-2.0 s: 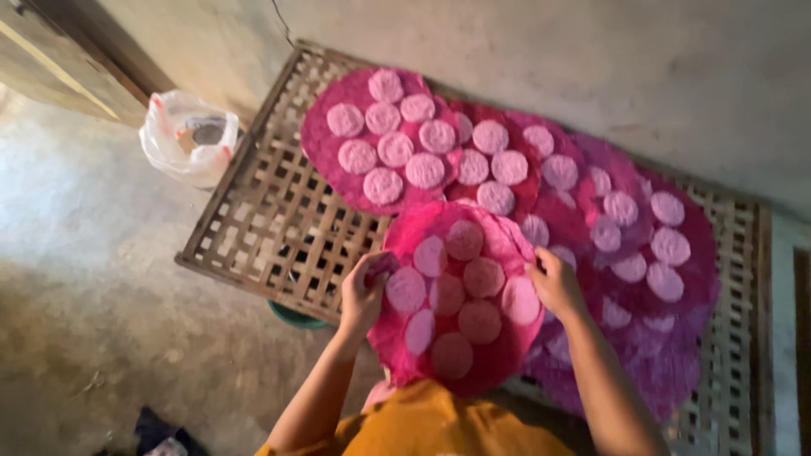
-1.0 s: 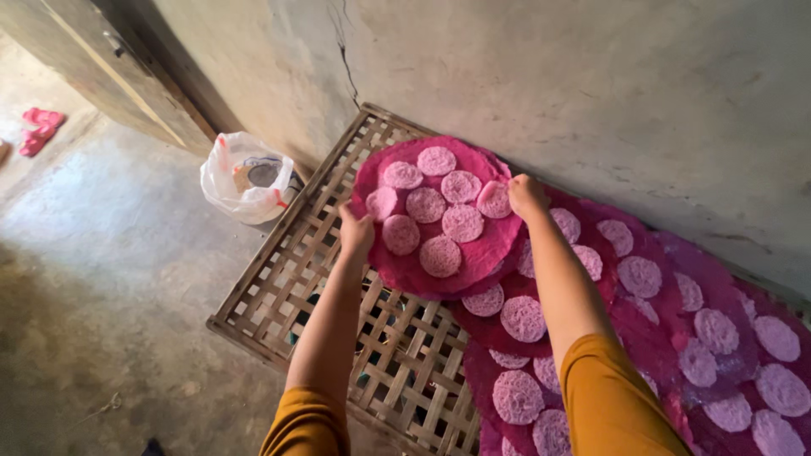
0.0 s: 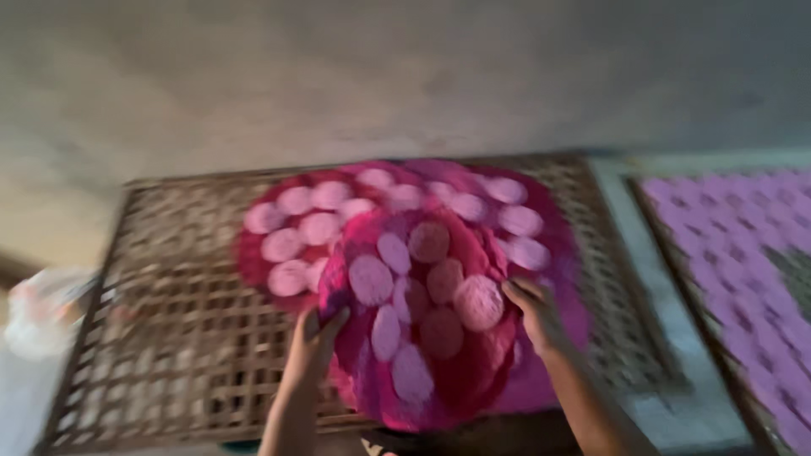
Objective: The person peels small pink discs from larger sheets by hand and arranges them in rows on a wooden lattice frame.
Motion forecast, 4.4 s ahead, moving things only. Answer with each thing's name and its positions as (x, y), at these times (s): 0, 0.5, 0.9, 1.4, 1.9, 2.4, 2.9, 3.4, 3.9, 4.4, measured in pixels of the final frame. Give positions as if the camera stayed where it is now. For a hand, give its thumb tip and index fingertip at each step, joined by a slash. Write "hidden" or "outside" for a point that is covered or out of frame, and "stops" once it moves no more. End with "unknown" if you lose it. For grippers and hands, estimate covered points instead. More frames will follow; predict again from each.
magenta plastic sheet: (421, 317) outside outside outside outside outside stops
small pink disc: (370, 279) (731, 374) outside outside outside outside (784, 248) (799, 237) outside outside
small pink disc: (394, 252) (788, 375) outside outside outside outside outside outside outside outside
small pink disc: (385, 332) outside outside outside outside outside outside outside outside outside
small pink disc: (409, 299) (806, 441) outside outside outside outside outside outside outside outside
small pink disc: (428, 242) outside outside outside outside stops
small pink disc: (479, 303) outside outside outside outside stops
small pink disc: (445, 280) outside outside outside outside stops
small pink disc: (412, 374) outside outside outside outside stops
left hand: (345, 312)/(347, 302) (701, 392)/(701, 377) outside outside outside outside (796, 245)/(772, 233) (792, 239)/(783, 221) outside outside
right hand: (507, 284)/(503, 282) outside outside outside outside outside outside outside/(809, 219) outside outside

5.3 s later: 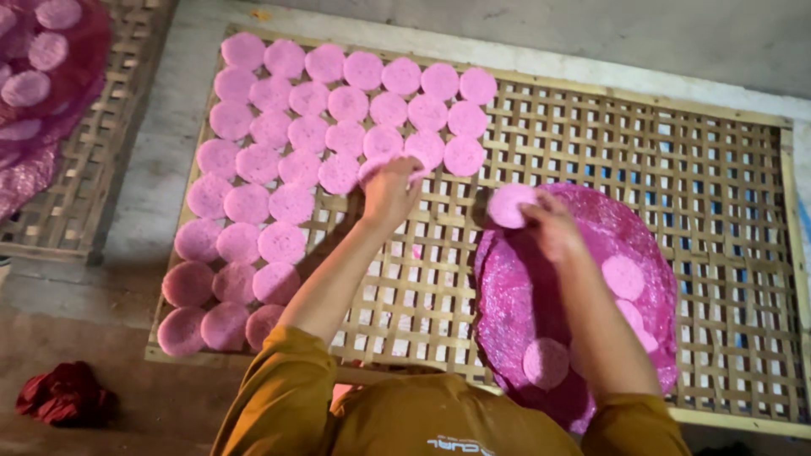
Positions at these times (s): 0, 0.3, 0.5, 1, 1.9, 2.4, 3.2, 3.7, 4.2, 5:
small pink disc: (408, 175) (416, 179) (421, 179) (428, 179) (411, 180) stops
small pink disc: (512, 205) (465, 179) (467, 185) (490, 183) (452, 187) stops
small pink disc: (622, 276) (622, 276) (622, 276) (622, 276) (622, 276) (620, 265) (634, 234) (408, 211) (384, 208) (370, 212)
small pink disc: (644, 341) (644, 341) (644, 341) (644, 341) (644, 341) (644, 341) (574, 324) (353, 210) (340, 205) (334, 208)
left hand: (420, 185)/(420, 171) (412, 179)/(408, 162) (413, 171)/(409, 159) (426, 178)/(423, 165) (454, 193)/(461, 176) (598, 317)/(606, 302) (560, 313)/(563, 295) (351, 203)/(350, 192) (332, 199)/(335, 179) (428, 260)/(437, 246)
right hand: (524, 206)/(526, 191) (475, 185)/(475, 166) (478, 189)/(478, 170) (498, 186)/(502, 171) (516, 191)/(523, 186) (614, 276)/(616, 267) (639, 236)/(647, 220) (418, 210)/(421, 195) (396, 206)/(397, 193) (567, 281)/(587, 269)

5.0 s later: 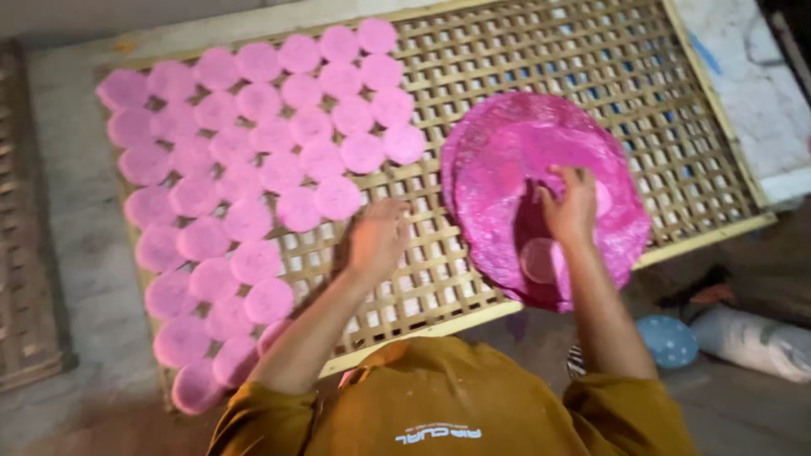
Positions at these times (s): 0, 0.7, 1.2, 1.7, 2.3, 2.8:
small pink disc: (593, 199) (626, 180) (420, 182) (368, 193) (414, 185) (409, 188)
small pink disc: (541, 260) (539, 252) (477, 295) (325, 245) (370, 192) (372, 195)
left hand: (403, 226)/(405, 209) (549, 266)/(553, 245) (470, 294)/(473, 274) (343, 252)/(334, 234) (362, 193)/(349, 183) (378, 195)/(368, 182)
right hand: (537, 190)/(550, 170) (646, 171)/(634, 169) (435, 173)/(428, 162) (380, 191)/(377, 183) (426, 182)/(419, 171) (458, 183)/(459, 158)

